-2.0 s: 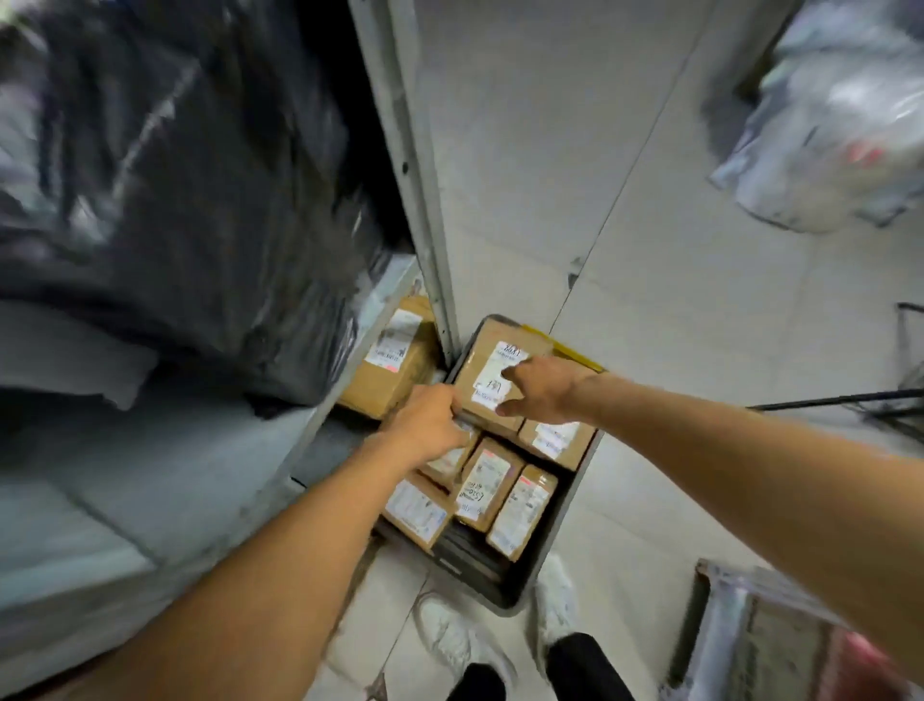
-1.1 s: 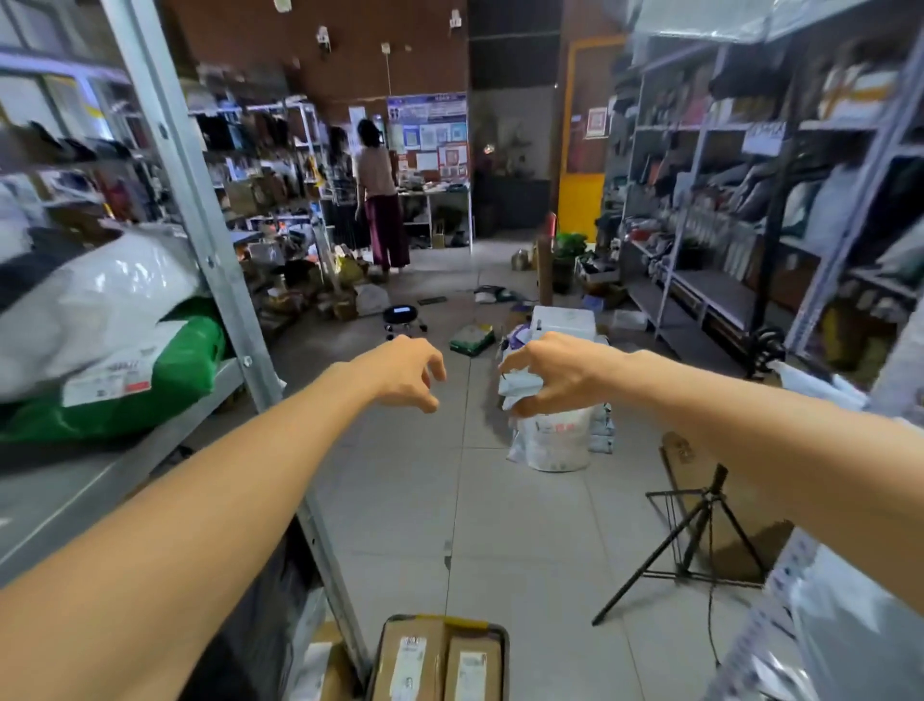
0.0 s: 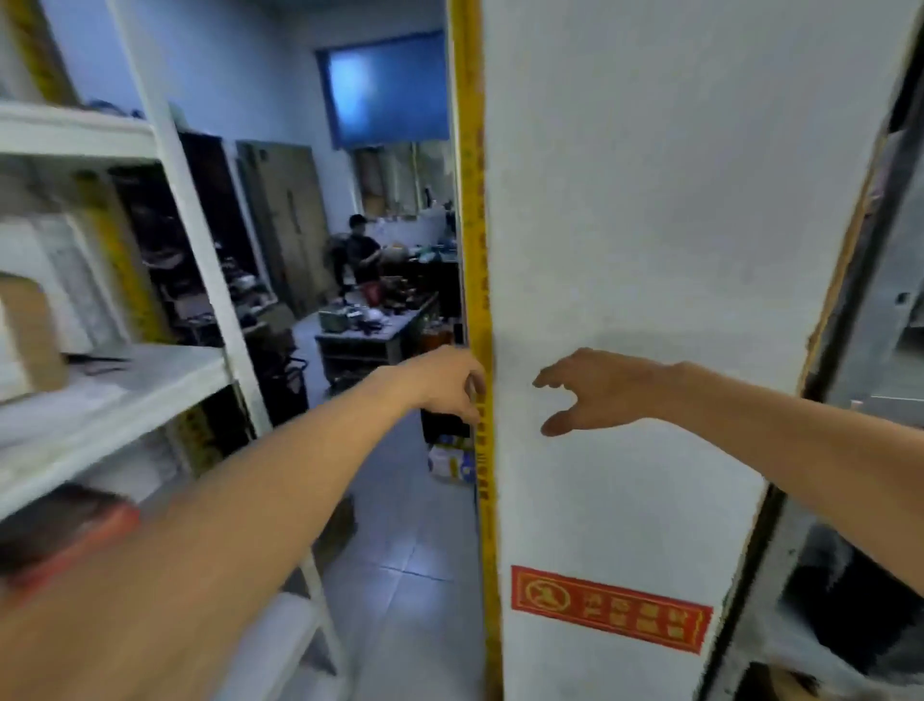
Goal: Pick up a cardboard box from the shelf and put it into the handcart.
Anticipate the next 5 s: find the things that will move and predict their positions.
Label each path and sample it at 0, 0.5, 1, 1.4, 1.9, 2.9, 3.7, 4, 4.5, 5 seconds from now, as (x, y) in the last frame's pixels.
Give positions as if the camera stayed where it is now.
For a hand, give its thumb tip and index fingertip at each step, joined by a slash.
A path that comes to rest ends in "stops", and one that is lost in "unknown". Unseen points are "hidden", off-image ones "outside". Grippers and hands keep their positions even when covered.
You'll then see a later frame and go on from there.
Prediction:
small cardboard box with white label and red-printed tape: hidden hidden hidden hidden hidden hidden hidden hidden outside (405, 435)
left hand: (482, 420)/(482, 394) outside unknown
right hand: (537, 426)/(531, 377) outside unknown

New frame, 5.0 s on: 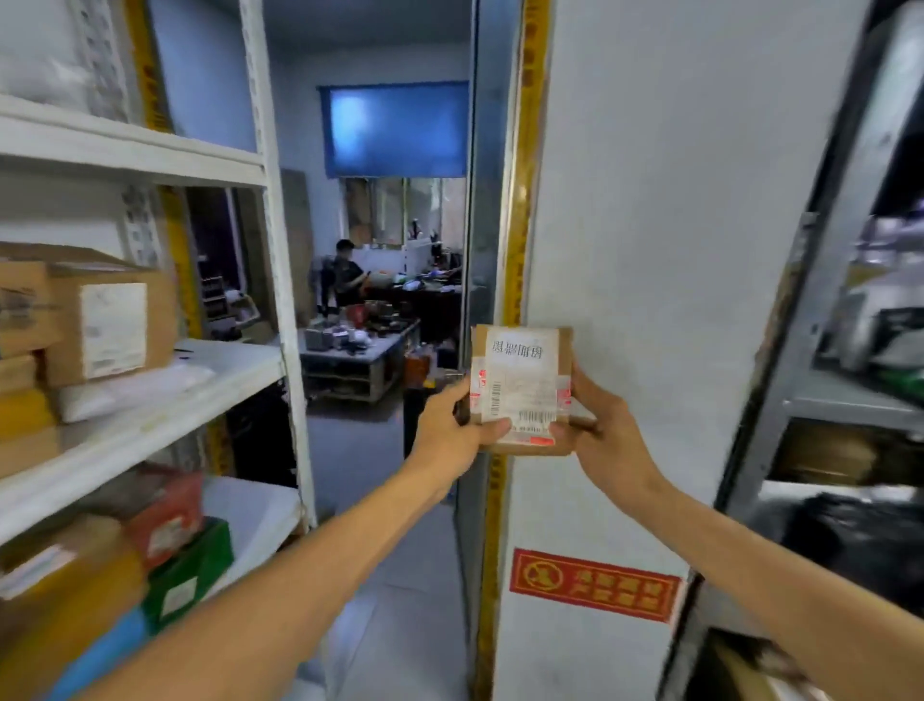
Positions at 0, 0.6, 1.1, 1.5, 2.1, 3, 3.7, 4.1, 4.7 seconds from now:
small cardboard box with white label and red-printed tape: (521, 389) (860, 479) outside (902, 640) outside outside outside outside hidden
left hand: (508, 426)/(498, 378) (824, 503)/(833, 465) (918, 593)/outside (869, 657)/(886, 633) outside outside outside outside outside
right hand: (561, 433)/(553, 362) (906, 554)/outside outside outside outside outside outside outside outside

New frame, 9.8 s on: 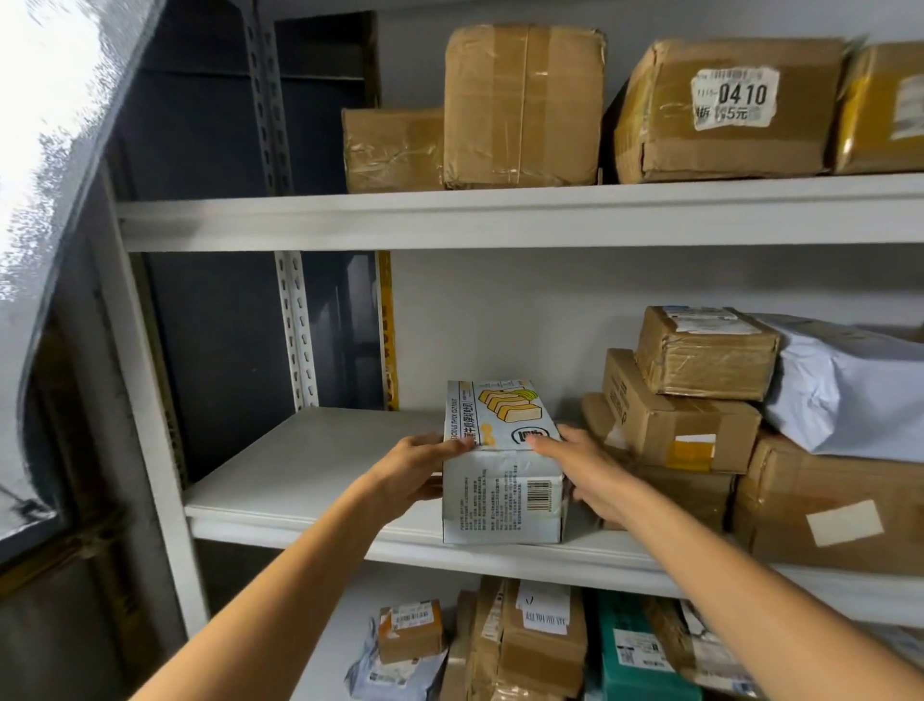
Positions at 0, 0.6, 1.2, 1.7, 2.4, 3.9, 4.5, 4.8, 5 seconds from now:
pale blue printed toast box: (501, 461) (494, 460) (498, 445) (498, 417) (497, 417) (369, 435) stops
left hand: (469, 444)/(471, 447) (451, 541)/(449, 447) (436, 528)/(421, 415) (477, 504)/(429, 389) (410, 438)/(437, 387) (342, 464)/(338, 434) (323, 466)/(320, 429) (367, 495)/(367, 451) (519, 515)/(508, 461)
right hand: (522, 439)/(520, 435) (521, 520)/(547, 434) (518, 535)/(545, 434) (544, 464)/(550, 414) (570, 356)/(536, 370) (389, 463)/(405, 428) (411, 480)/(429, 434) (511, 541)/(504, 485) (646, 567)/(615, 492)

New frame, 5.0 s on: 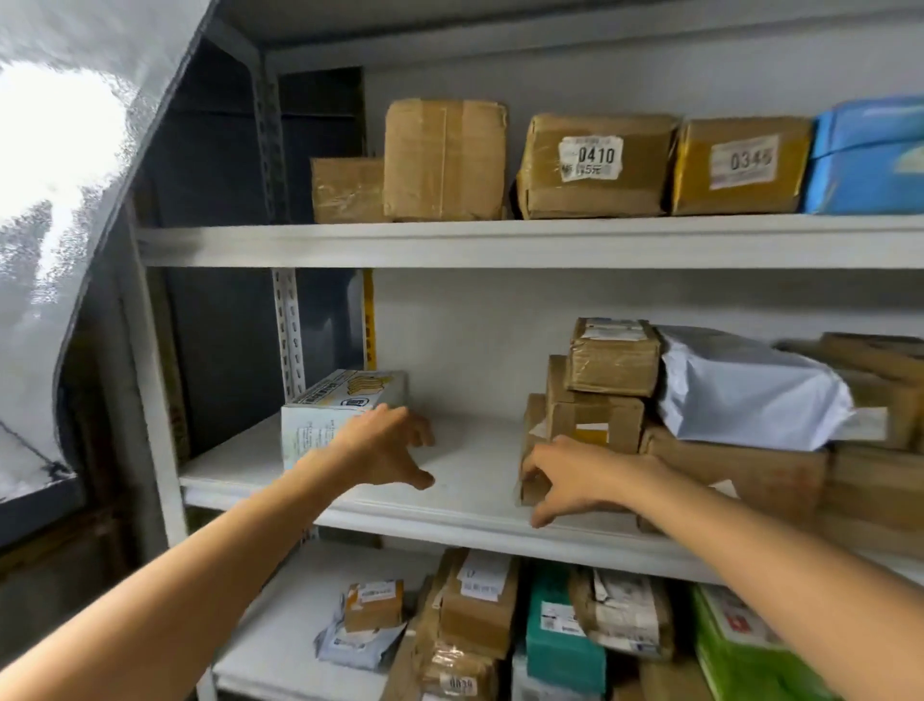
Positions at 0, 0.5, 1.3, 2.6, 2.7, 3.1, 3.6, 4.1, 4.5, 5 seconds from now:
small taped cardboard box with blue-and-white label: (614, 356) (614, 356) (614, 356) (579, 340) (579, 344) (577, 353) (574, 365) (536, 378) (525, 373) (504, 375)
left hand: (434, 480)/(435, 439) (591, 485)/(584, 445) (594, 376)/(571, 330) (554, 390)/(537, 344) (556, 394)/(540, 344) (555, 399)/(537, 348) (554, 415)/(538, 365) (509, 434)/(492, 373) (499, 428)/(477, 372) (481, 412)/(474, 380)
right hand: (526, 521)/(519, 467) (725, 536)/(708, 482) (662, 355)/(678, 334) (589, 387)/(620, 339) (592, 391)/(620, 340) (589, 401)/(622, 341) (586, 420)/(618, 350) (562, 443)/(607, 370) (545, 431)/(590, 371) (538, 395)/(552, 361)

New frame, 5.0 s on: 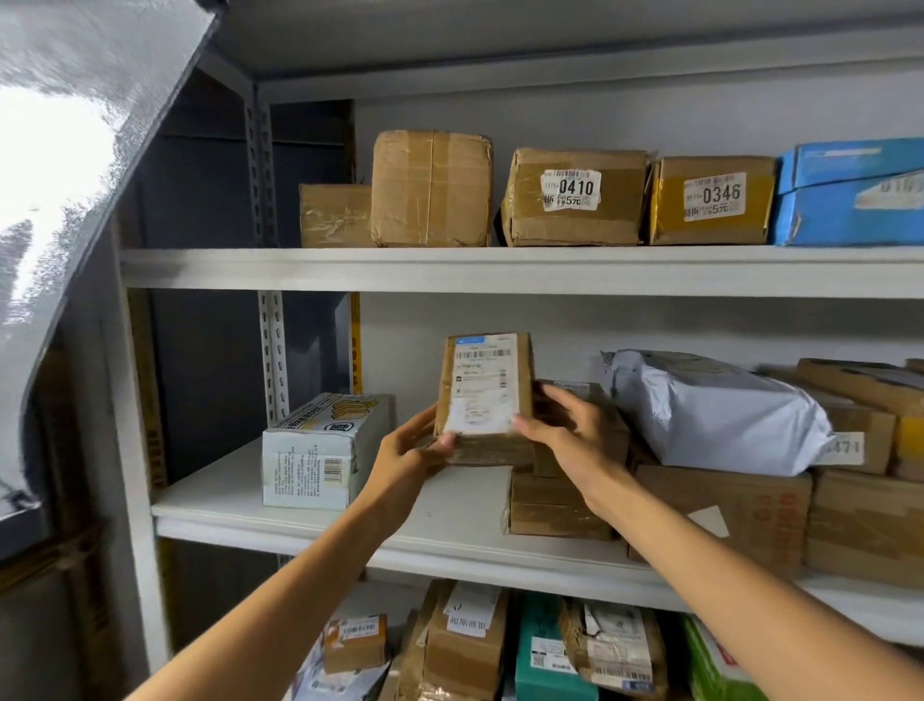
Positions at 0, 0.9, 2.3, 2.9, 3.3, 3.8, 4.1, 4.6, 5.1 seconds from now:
small taped cardboard box with blue-and-white label: (485, 399) (445, 402) (401, 472) (401, 472) (401, 472) (401, 472) (401, 472) (401, 472) hidden
long cardboard box with torn label and yellow tape patch: (580, 421) (580, 421) (580, 421) (582, 422) (572, 423) (562, 415) (557, 431) (592, 668) outside
left hand: (462, 436)/(455, 404) (421, 425)/(421, 408) (482, 473)/(479, 431) (570, 453)/(542, 415) (560, 419)/(531, 437) (540, 486)/(518, 431) (539, 507)/(514, 447) outside/(537, 641) outside
right hand: (519, 419)/(534, 385) (485, 426)/(476, 410) (550, 475)/(540, 451) (607, 465)/(623, 400) (597, 462)/(608, 443) (576, 484)/(616, 422) (578, 506)/(607, 433) outside/(655, 624) outside

